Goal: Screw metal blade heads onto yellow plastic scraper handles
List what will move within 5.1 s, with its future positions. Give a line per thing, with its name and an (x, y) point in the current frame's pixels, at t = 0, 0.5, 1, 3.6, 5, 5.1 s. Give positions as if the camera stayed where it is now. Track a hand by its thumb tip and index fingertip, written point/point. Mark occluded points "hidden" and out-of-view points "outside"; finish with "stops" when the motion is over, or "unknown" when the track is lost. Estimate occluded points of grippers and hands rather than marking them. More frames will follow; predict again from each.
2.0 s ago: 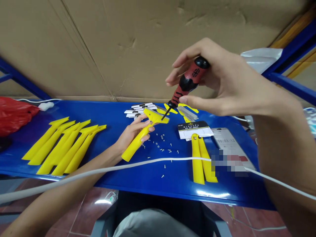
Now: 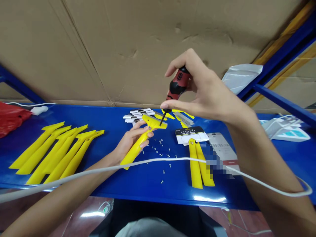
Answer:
red and black screwdriver: (176, 90) (174, 95) (176, 93) (234, 124) outside hidden
small silver screw: hidden hidden hidden hidden (168, 93) (170, 82)
left hand: (150, 127)/(148, 120) (151, 129)/(149, 123) (147, 126)/(148, 117) (151, 126)/(151, 119) (154, 129)/(153, 125) (155, 130)/(153, 126)
right hand: (167, 113)/(166, 82) (166, 115)/(168, 93) (168, 114)/(167, 88) (223, 117)/(218, 100) unknown

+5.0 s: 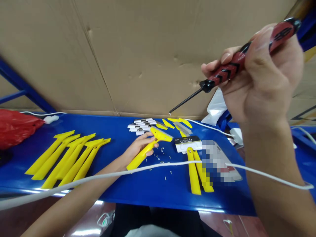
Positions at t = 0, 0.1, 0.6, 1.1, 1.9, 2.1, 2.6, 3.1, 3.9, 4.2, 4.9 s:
red and black screwdriver: (236, 66) (245, 54) (218, 74) (176, 98) (172, 101) (172, 102) (174, 100) (174, 100) (173, 101) stops
small silver screw: (170, 113) (171, 106) (168, 114) (158, 123) (155, 126) stops
right hand: (246, 32)/(262, 45) (264, 16)/(278, 28) (232, 48)/(233, 57) (173, 90)/(180, 89) (171, 93)/(178, 91) (170, 93)/(177, 92) (172, 91)/(179, 90) (172, 90)/(180, 90) (170, 93)/(178, 91) stops

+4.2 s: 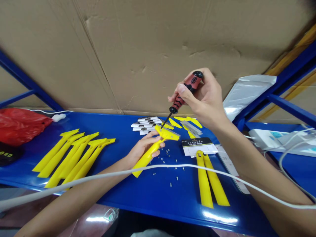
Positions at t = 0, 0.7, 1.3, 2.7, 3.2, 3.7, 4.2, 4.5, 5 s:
red and black screwdriver: (181, 98) (179, 99) (180, 98) (206, 81) (181, 98) (179, 100) (168, 104) (172, 100) (170, 100)
right hand: (177, 87)/(188, 84) (176, 88)/(186, 86) (176, 88)/(186, 86) (178, 95)/(211, 55) (164, 108)/(188, 83) (164, 111)/(183, 84) (164, 118)/(162, 86) (165, 115)/(165, 79) (166, 115)/(163, 79)

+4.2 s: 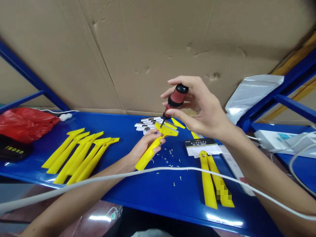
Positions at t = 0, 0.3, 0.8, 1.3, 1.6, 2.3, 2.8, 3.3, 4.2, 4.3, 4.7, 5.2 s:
red and black screwdriver: (173, 103) (177, 100) (175, 100) (174, 103) (175, 100) (168, 92) (165, 90) (159, 94) (162, 97) stops
yellow scraper with metal blade: (154, 145) (153, 145) (154, 146) (154, 146) (153, 146) (145, 138) (146, 138) (146, 139) stops
small silver screw: (160, 128) (161, 127) (161, 129) (160, 129) (159, 128) (145, 121) (147, 117) (140, 121) (144, 121) (146, 123) (149, 124) (151, 123)
left hand: (163, 134)/(162, 129) (162, 134)/(160, 129) (163, 135)/(161, 130) (163, 136)/(163, 129) (162, 134)/(160, 128) (152, 125)/(151, 118) (154, 126)/(150, 122) (152, 126)/(149, 122) (153, 127)/(149, 122) (154, 128)/(148, 123) (155, 130)/(150, 124) (156, 132)/(150, 125)
right hand: (169, 117)/(168, 86) (170, 115)/(171, 79) (171, 115)/(169, 80) (169, 116)/(168, 81) (171, 115)/(168, 78) (156, 107)/(158, 85) (155, 107)/(156, 77) (152, 111)/(149, 76) (154, 108)/(153, 85) (154, 108)/(155, 86) (152, 109)/(152, 84) (153, 111)/(146, 82)

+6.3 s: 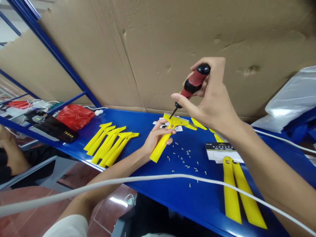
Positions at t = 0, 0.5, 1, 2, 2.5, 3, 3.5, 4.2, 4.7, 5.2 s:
red and black screwdriver: (191, 87) (181, 88) outside (189, 104) (186, 116) (186, 116) (249, 70) (299, 42) outside (246, 76)
yellow scraper with metal blade: (164, 139) (164, 138) (154, 126) (166, 133) (159, 144) (163, 143) (198, 103) (204, 87) (206, 67) (191, 97)
black and white card sleeve: hidden hidden hidden hidden hidden hidden hidden (163, 115) (164, 106) (167, 109)
small silver screw: (169, 119) (168, 117) (157, 108) hidden hidden hidden hidden hidden hidden hidden
left hand: (173, 131)/(168, 121) (172, 129)/(167, 120) (158, 125)/(154, 110) (169, 122)/(180, 132) (171, 131)/(174, 137) (174, 131)/(177, 142) (170, 116)/(163, 116) (160, 118)/(155, 115) (155, 117)/(158, 120) (164, 120)/(162, 123)
right hand: (172, 99)/(184, 71) (172, 104)/(178, 60) (252, 29)/(270, 3) (176, 114)/(183, 115) (175, 129)/(183, 124) (174, 129)/(189, 123) (216, 87)/(229, 90) (241, 60)/(248, 65) (262, 42)/(265, 47) (208, 86)/(216, 89)

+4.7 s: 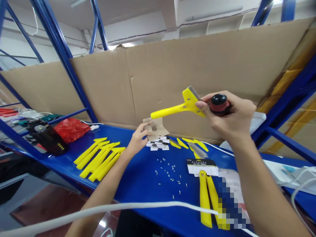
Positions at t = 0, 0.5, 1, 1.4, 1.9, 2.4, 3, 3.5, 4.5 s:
red and black screwdriver: (220, 105) (197, 115) (189, 113) (175, 122) (173, 123) (180, 119) (182, 115) (178, 119) (182, 117)
yellow scraper with metal blade: (178, 109) (172, 123) (167, 127) (152, 146) (149, 147) (154, 143) (156, 133) (153, 145) (154, 142)
black and white card sleeve: (156, 127) (158, 129) (161, 136) (161, 138) (155, 131) (160, 128) (159, 126) (159, 129) (158, 123)
left hand: (148, 135)/(151, 137) (155, 137)/(153, 139) (158, 132)/(159, 141) (162, 143)/(166, 151) (160, 132)/(161, 144) (164, 139)/(162, 139) (161, 136)/(160, 137) (156, 131)/(157, 144) (159, 134)/(157, 138)
right hand: (196, 104)/(201, 105) (180, 117)/(185, 119) (174, 117)/(178, 119) (162, 128)/(167, 130) (159, 122)/(165, 130) (167, 125)/(168, 124) (167, 118)/(168, 119) (165, 123)/(171, 127) (168, 121)/(170, 121)

